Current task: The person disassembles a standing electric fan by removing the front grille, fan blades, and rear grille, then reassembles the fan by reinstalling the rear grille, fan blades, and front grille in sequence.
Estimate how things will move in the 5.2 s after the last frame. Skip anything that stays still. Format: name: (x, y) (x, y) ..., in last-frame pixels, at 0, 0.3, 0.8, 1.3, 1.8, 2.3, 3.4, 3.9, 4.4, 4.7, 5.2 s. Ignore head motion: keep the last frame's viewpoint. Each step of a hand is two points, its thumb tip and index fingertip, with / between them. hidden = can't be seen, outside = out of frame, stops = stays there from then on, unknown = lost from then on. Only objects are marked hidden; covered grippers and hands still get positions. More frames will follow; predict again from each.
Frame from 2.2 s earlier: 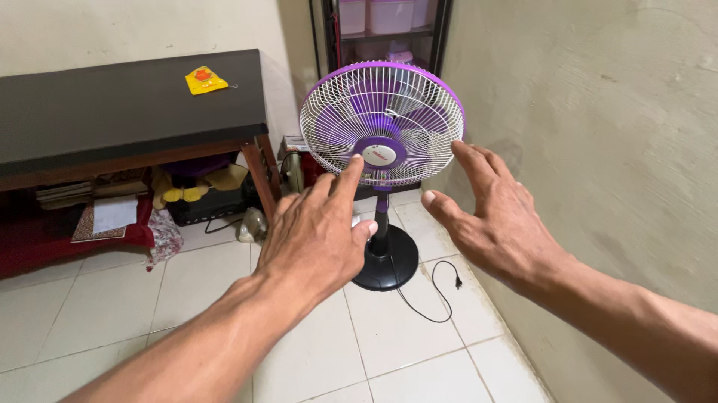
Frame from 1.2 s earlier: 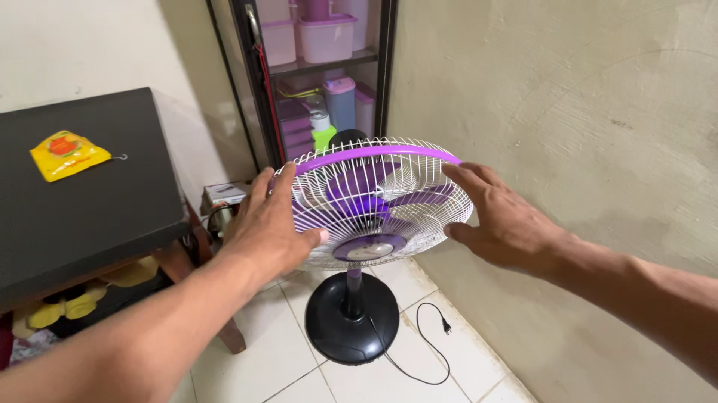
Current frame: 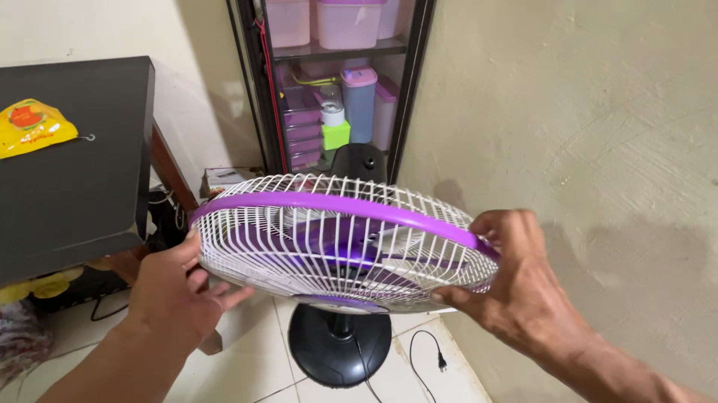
white wire front grille with purple badge: (342, 263) (340, 251) (344, 283) (359, 294) (374, 332) (406, 379) outside outside outside outside hidden
purple plastic rim ring: (346, 229) (343, 222) (362, 249) (287, 319) (283, 363) (319, 370) outside outside outside outside hidden
purple five-blade propeller: (346, 249) (346, 249) (346, 249) (346, 249) (346, 249) (346, 249) (346, 249) (346, 249) (346, 249) (346, 249) (339, 262)
black blade cap: hidden hidden hidden (347, 272) (347, 272) (347, 272) (347, 272) (347, 272) (347, 272) (347, 272) (333, 278)
left hand: (198, 232)/(215, 239) (200, 228)/(209, 233) (203, 240)/(215, 247) (264, 265)/(273, 272) (291, 308)/(299, 304) (317, 331)/(322, 326) outside outside outside/(356, 382) (271, 331)/(260, 317) (305, 276)/(295, 247)
right hand: (441, 295)/(480, 231) (433, 270)/(482, 229) (467, 328)/(498, 291) (413, 326)/(469, 290) (430, 352)/(457, 330) (438, 389)/(451, 381) outside outside outside (450, 335)/(446, 334) (339, 282)/(338, 285)

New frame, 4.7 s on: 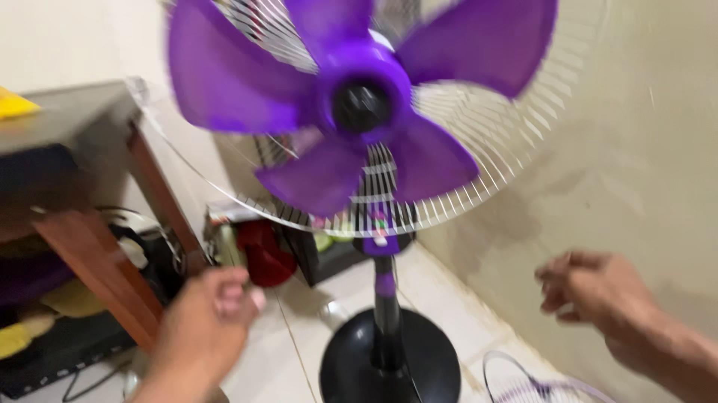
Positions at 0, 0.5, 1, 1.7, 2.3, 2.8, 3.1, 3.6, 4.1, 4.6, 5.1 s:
purple five-blade propeller: (362, 95) (359, 112) (410, 98) (427, 119) (408, 118) (430, 115) (417, 121) (408, 116) (425, 82) (408, 93) (396, 106)
black blade cap: (361, 106) (359, 121) (417, 111) (437, 129) (418, 132) (439, 134) (425, 131) (420, 132) (446, 119) (425, 124) (394, 133)
left hand: (255, 309)/(239, 292) (282, 100)/(260, 42) (328, 140)/(330, 98) (390, 111)/(386, 142) (377, 87)/(376, 119) (387, 100)/(396, 110) (364, 112)/(366, 125) (366, 89)/(364, 111) (404, 137)/(391, 91) (370, 62)/outside outside
right hand: (553, 273)/(545, 279) (344, 107)/(345, 139) (406, 74)/(417, 94) (427, 88)/(448, 113) (406, 108)/(420, 90) (456, 114)/(430, 132) (414, 87)/(432, 82) (435, 93)/(444, 123) (401, 98)/(458, 84) (400, 90)/(439, 92) (414, 93)/(398, 121)

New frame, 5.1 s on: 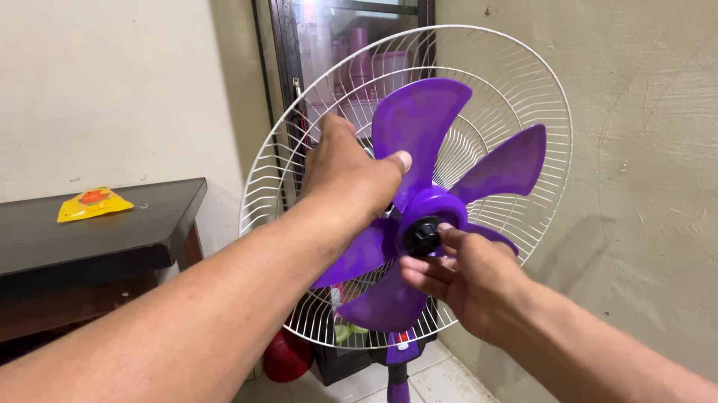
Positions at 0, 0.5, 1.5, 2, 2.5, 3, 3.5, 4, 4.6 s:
purple five-blade propeller: (429, 224) (430, 219) (398, 271) (398, 271) (424, 218) (459, 232) (576, 353) outside outside
black blade cap: (423, 237) (501, 360) hidden hidden hidden hidden hidden hidden outside
white wire rear grille: (409, 185) (409, 185) (409, 185) (409, 185) (393, 194) (407, 197) (424, 205) stops
left hand: (402, 161)/(347, 135) (390, 189)/(349, 166) outside (388, 258)/(343, 209) (346, 84)/(329, 28) (302, 104)/(321, 84) (303, 205)/(259, 122) outside/(354, 390) outside
right hand: (448, 226)/(434, 243) (514, 339)/(493, 343) outside (447, 265)/(453, 277) (405, 182)/(415, 204) (420, 251)/(498, 213) (542, 366)/(620, 332) outside outside

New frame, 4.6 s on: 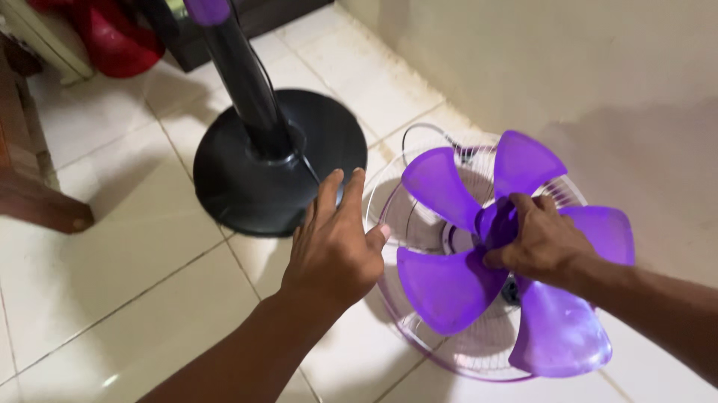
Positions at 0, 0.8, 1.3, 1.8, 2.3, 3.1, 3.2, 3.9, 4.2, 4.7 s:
purple five-blade propeller: (505, 233) (504, 261) hidden hidden hidden hidden hidden hidden hidden hidden
left hand: (383, 233)/(353, 174) (287, 214)/(233, 129) unknown
right hand: (486, 265)/(516, 199) (489, 157)/(525, 106) unknown

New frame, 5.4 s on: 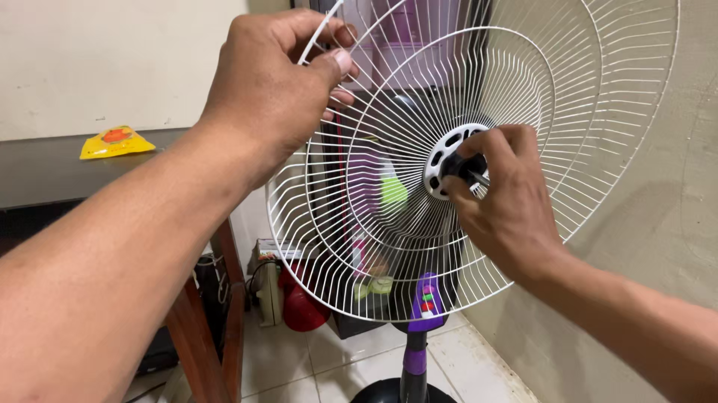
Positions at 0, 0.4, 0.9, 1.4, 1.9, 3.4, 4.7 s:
white wire rear grille: (458, 162) (459, 162) (458, 167) (459, 162) (455, 167) (513, 202) outside
black grille lock nut: (463, 168) (458, 170) (465, 167) (458, 172) (460, 173) (517, 270) outside
left hand: (347, 55)/(356, 39) (346, 60)/(353, 49) (344, 75)/(354, 64) (338, 63)/(351, 57) (332, 80)/(350, 68) (328, 182)/(347, 214) outside
right hand: (440, 167)/(474, 136) (461, 159)/(474, 165) (462, 164)/(485, 162) (462, 156)/(485, 165) (453, 174)/(482, 166) (502, 261)/(517, 244) outside

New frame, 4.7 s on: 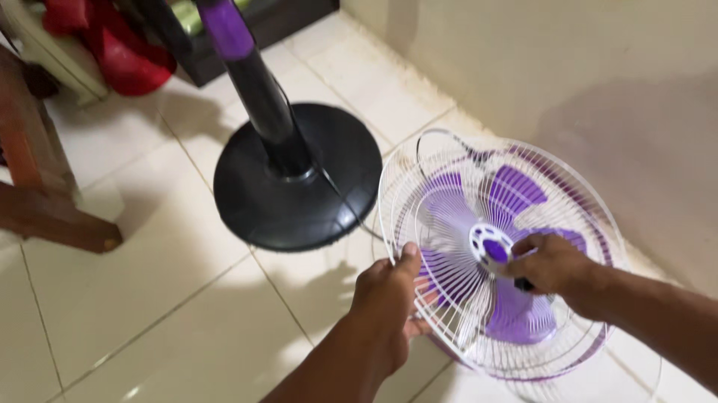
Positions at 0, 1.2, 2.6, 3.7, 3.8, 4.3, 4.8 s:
white wire rear grille: (495, 250) hidden hidden hidden (500, 215) stops
black grille lock nut: (525, 274) hidden hidden hidden hidden (512, 224) (512, 224)
small black knob pin: hidden hidden hidden (192, 163) (230, 203) (281, 316) (288, 319)

